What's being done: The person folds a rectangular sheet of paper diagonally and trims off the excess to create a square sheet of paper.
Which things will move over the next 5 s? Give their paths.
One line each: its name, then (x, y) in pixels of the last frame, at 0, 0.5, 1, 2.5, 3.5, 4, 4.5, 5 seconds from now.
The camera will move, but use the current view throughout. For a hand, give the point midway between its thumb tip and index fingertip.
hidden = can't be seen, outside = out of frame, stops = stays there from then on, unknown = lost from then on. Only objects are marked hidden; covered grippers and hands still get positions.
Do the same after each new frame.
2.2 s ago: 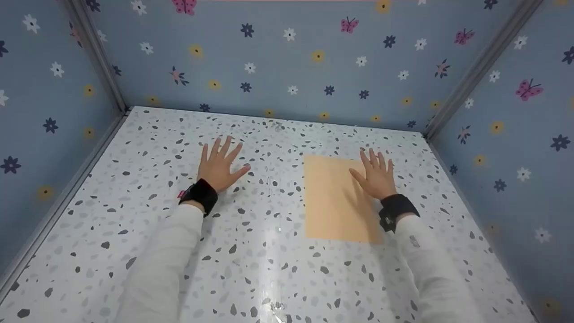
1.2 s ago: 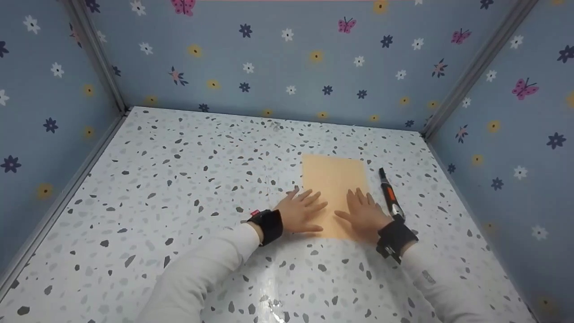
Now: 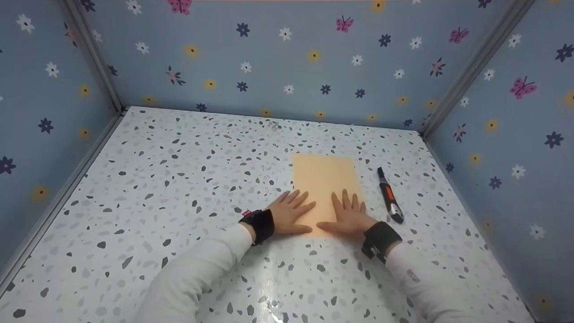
orange sheet of paper: (329, 192) (309, 190) (294, 191) hidden (284, 190) stops
left hand: (306, 211) (290, 208) (281, 208) unknown
right hand: (320, 203) (304, 201) (291, 201) unknown

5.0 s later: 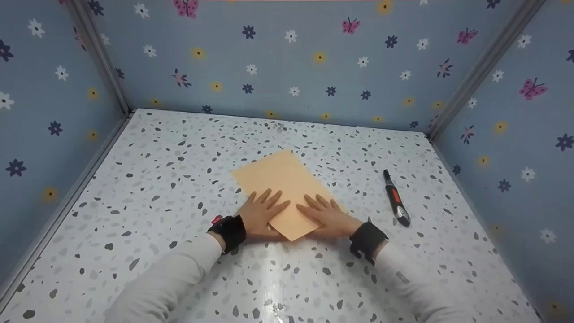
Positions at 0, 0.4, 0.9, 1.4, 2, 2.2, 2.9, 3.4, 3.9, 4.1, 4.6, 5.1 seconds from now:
orange sheet of paper: (290, 193) (284, 194) (279, 191) (278, 190) (277, 188) (277, 187) (276, 186) (276, 185) (275, 184) (275, 184) (275, 184) hidden
left hand: (281, 215) (273, 216) (269, 219) (272, 211) (265, 201) (268, 191) (274, 188) stops
right hand: (295, 214) (300, 217) (302, 216) (306, 212) (312, 206) (309, 201) (307, 192) (303, 189) (280, 209) (280, 210) unknown

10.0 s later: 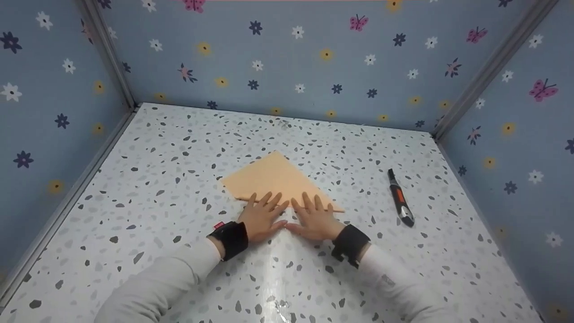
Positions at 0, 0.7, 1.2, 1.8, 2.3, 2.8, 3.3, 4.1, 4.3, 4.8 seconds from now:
right hand: (283, 207) (286, 211) (293, 213) (312, 214) (324, 215) (331, 217) (334, 218) (310, 214) (298, 213) (288, 211)

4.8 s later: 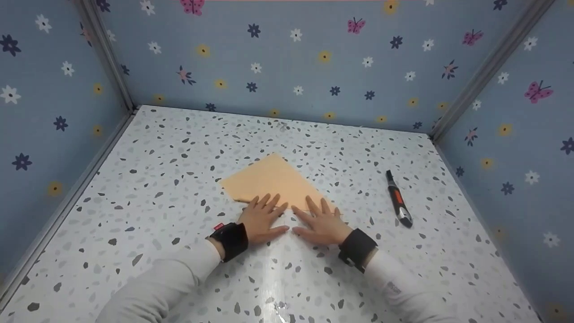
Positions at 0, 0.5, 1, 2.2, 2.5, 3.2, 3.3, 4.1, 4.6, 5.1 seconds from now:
left hand: (281, 211) (279, 212) (264, 213) (234, 208) (234, 209) (249, 211) (254, 212) (284, 215) stops

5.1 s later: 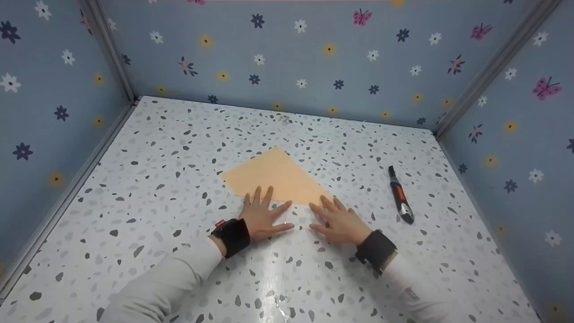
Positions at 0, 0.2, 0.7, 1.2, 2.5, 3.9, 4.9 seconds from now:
right hand: (304, 210) (313, 211) (326, 214) (325, 215) (294, 213) (287, 220) (301, 190)

